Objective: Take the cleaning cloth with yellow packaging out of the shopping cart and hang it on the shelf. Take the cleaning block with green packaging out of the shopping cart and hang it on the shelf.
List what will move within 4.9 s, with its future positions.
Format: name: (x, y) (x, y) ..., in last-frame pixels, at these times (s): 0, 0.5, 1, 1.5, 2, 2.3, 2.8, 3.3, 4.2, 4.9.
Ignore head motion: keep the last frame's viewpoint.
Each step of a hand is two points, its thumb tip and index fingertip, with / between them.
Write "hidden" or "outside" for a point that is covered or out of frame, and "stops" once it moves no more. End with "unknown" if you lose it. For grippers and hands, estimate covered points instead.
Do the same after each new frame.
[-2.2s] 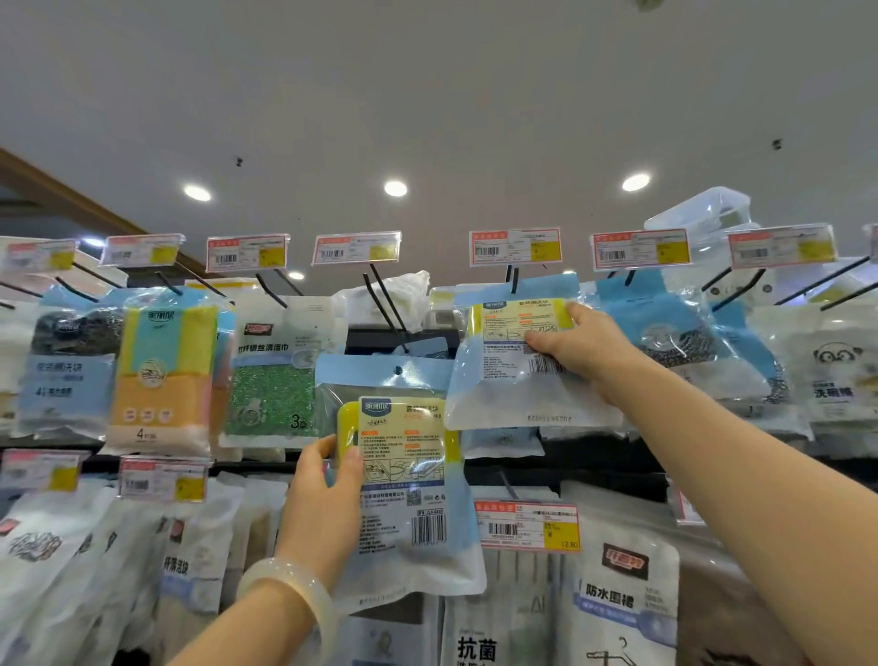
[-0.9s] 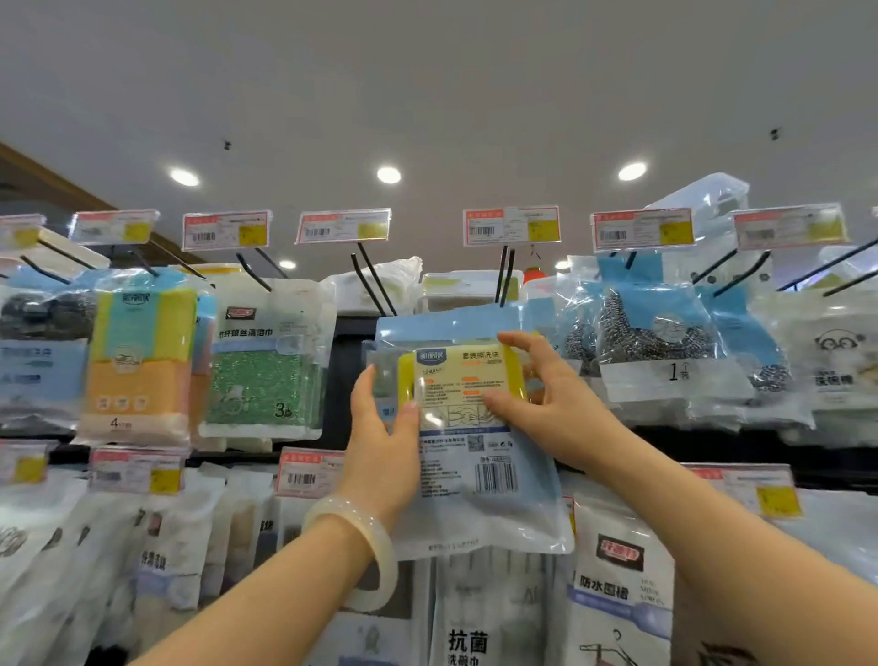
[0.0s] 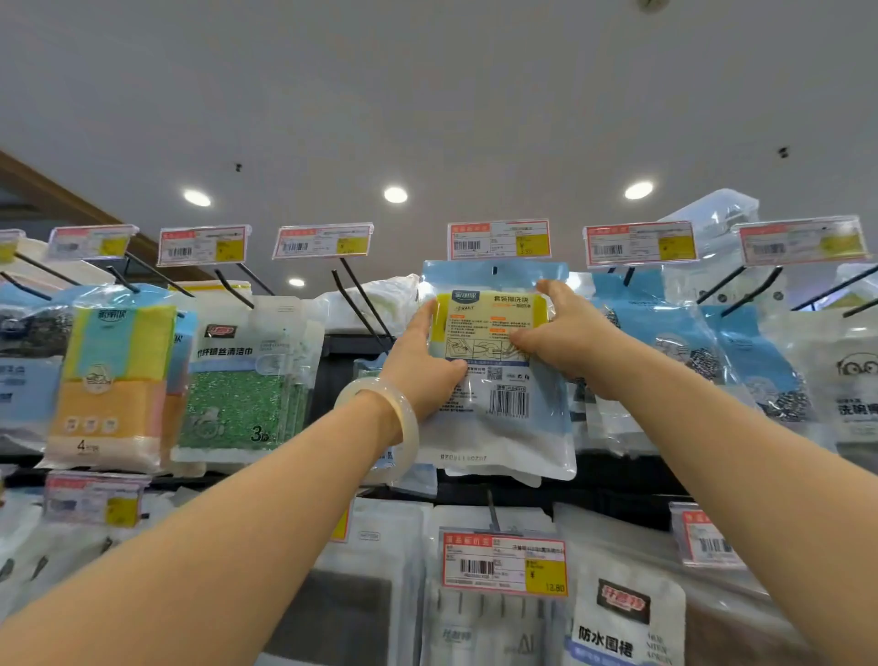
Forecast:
blue packet showing yellow sponge: (497, 368) (508, 365) (501, 375) (498, 381) (499, 390) (504, 394) (505, 396) (501, 398) (469, 432) hidden
left hand: (462, 367)/(439, 294) (469, 355)/(448, 288) (467, 370)/(457, 309) (464, 394)/(454, 327) (456, 422)/(443, 354) (436, 436)/(428, 372) (438, 442)/(429, 386) (416, 448)/(413, 389) (102, 531)/(89, 412) unknown
right hand: (507, 334)/(528, 285) (522, 326)/(529, 297) (512, 364)/(529, 308) (498, 420)/(476, 338) (478, 419)/(471, 342) (476, 434)/(478, 364) (478, 422)/(485, 368) (486, 421)/(499, 367) (129, 540)/(134, 433) unknown

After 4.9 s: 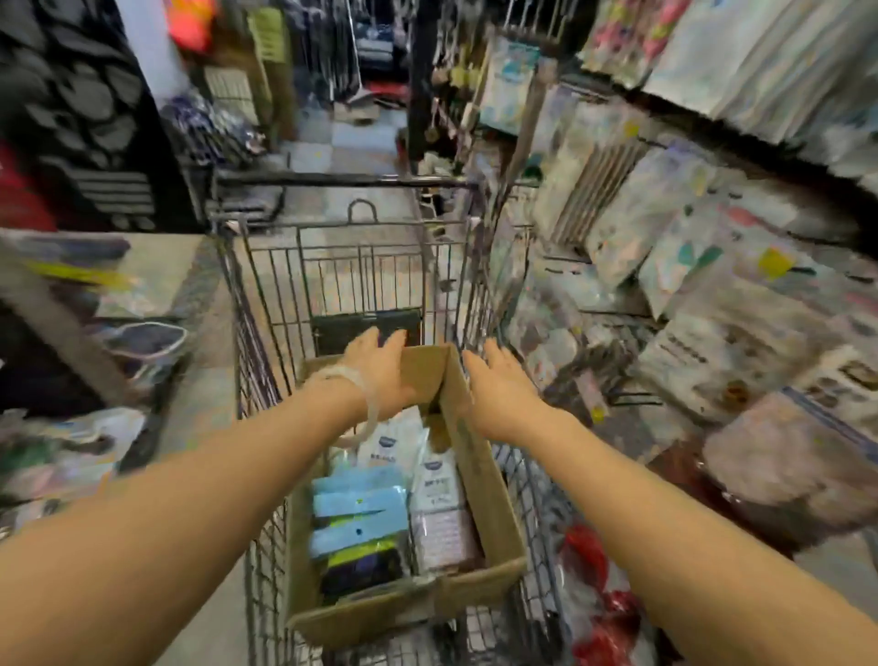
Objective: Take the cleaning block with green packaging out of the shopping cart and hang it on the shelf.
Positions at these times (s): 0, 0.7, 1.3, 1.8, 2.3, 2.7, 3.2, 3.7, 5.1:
blue packet of dark green scouring pads: (361, 560) (369, 544) (375, 512) (392, 445) (402, 438) (416, 427) (481, 431) hidden hidden
blue packet of dark green scouring pads: (359, 514) (374, 513) (381, 472) (390, 429) (397, 389) (413, 371) hidden hidden hidden
blue packet of dark green scouring pads: (359, 482) (375, 479) (382, 451) (387, 413) (393, 376) (410, 359) (476, 331) hidden hidden
left hand: (415, 389)/(397, 327) (345, 545)/(349, 468) (365, 447)/(356, 455) (392, 466)/(374, 449) (397, 443)/(367, 434) (405, 416)/(374, 406) (458, 414)/(445, 402) outside unknown
right hand: (461, 401)/(465, 346) (384, 566)/(395, 497) (386, 517)/(390, 478) (403, 430)/(423, 428) (403, 444)/(420, 426) (420, 436)/(434, 413) (486, 443)/(504, 412) outside unknown

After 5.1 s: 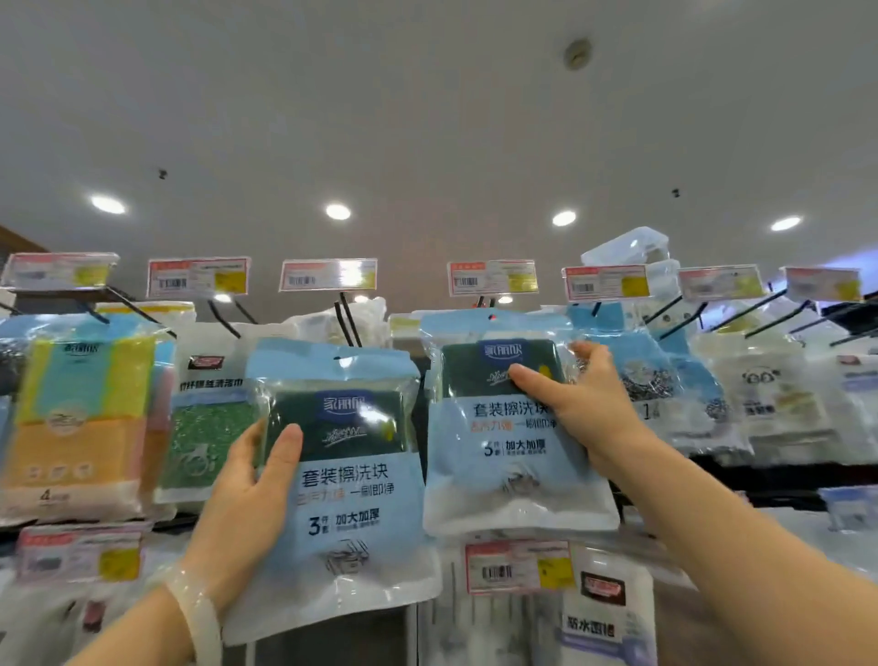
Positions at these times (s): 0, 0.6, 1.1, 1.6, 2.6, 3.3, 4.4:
blue packet of dark green scouring pads: (510, 423) (507, 388) (481, 414) (474, 417) hidden hidden hidden
blue packet of dark green scouring pads: (340, 488) (348, 484) (345, 492) (351, 494) (493, 411) (498, 406) hidden
blue packet of dark green scouring pads: hidden hidden hidden hidden (347, 459) (327, 459) (478, 432)
left hand: (305, 426)/(292, 408) (312, 430)/(302, 408) (304, 438)/(300, 419) (313, 443)/(305, 419) (295, 433)/(289, 421) (270, 433)/(265, 420) (440, 416)/(399, 365)
right hand: (508, 370)/(557, 341) (504, 334)/(545, 307) (502, 388)/(490, 341) (454, 395)/(465, 425) (506, 373)/(540, 335) (508, 362)/(536, 327) (499, 391)/(503, 342)

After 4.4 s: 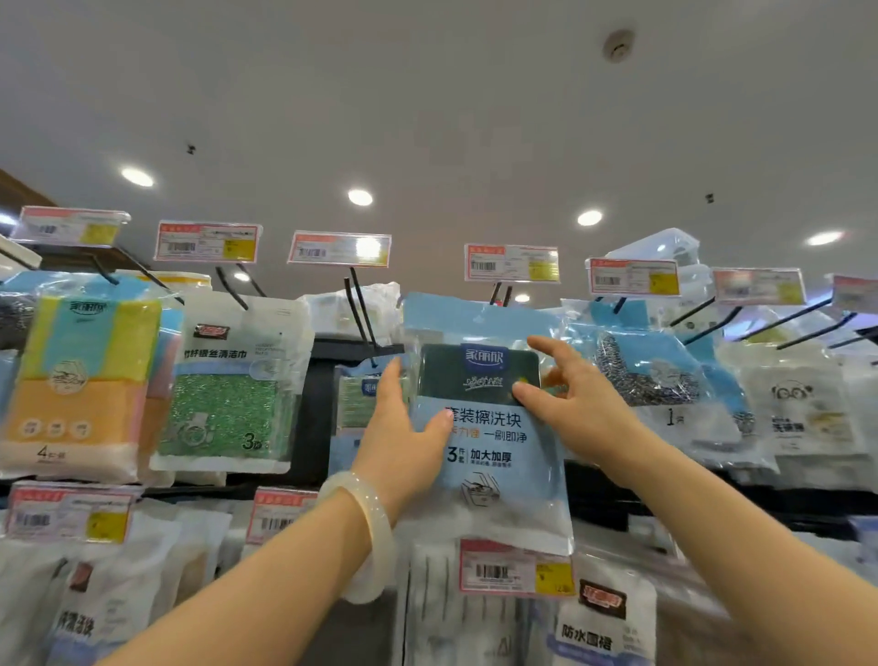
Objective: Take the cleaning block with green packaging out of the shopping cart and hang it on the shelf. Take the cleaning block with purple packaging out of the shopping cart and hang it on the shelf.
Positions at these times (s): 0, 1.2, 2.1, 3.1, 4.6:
blue packet of dark green scouring pads: (483, 423) (504, 394) (496, 400) stops
left hand: (444, 403)/(405, 347) (480, 388)/(457, 323) (428, 462)/(408, 365) unknown
right hand: (509, 382)/(516, 332) (516, 358)/(536, 334) (432, 465)/(425, 389) unknown

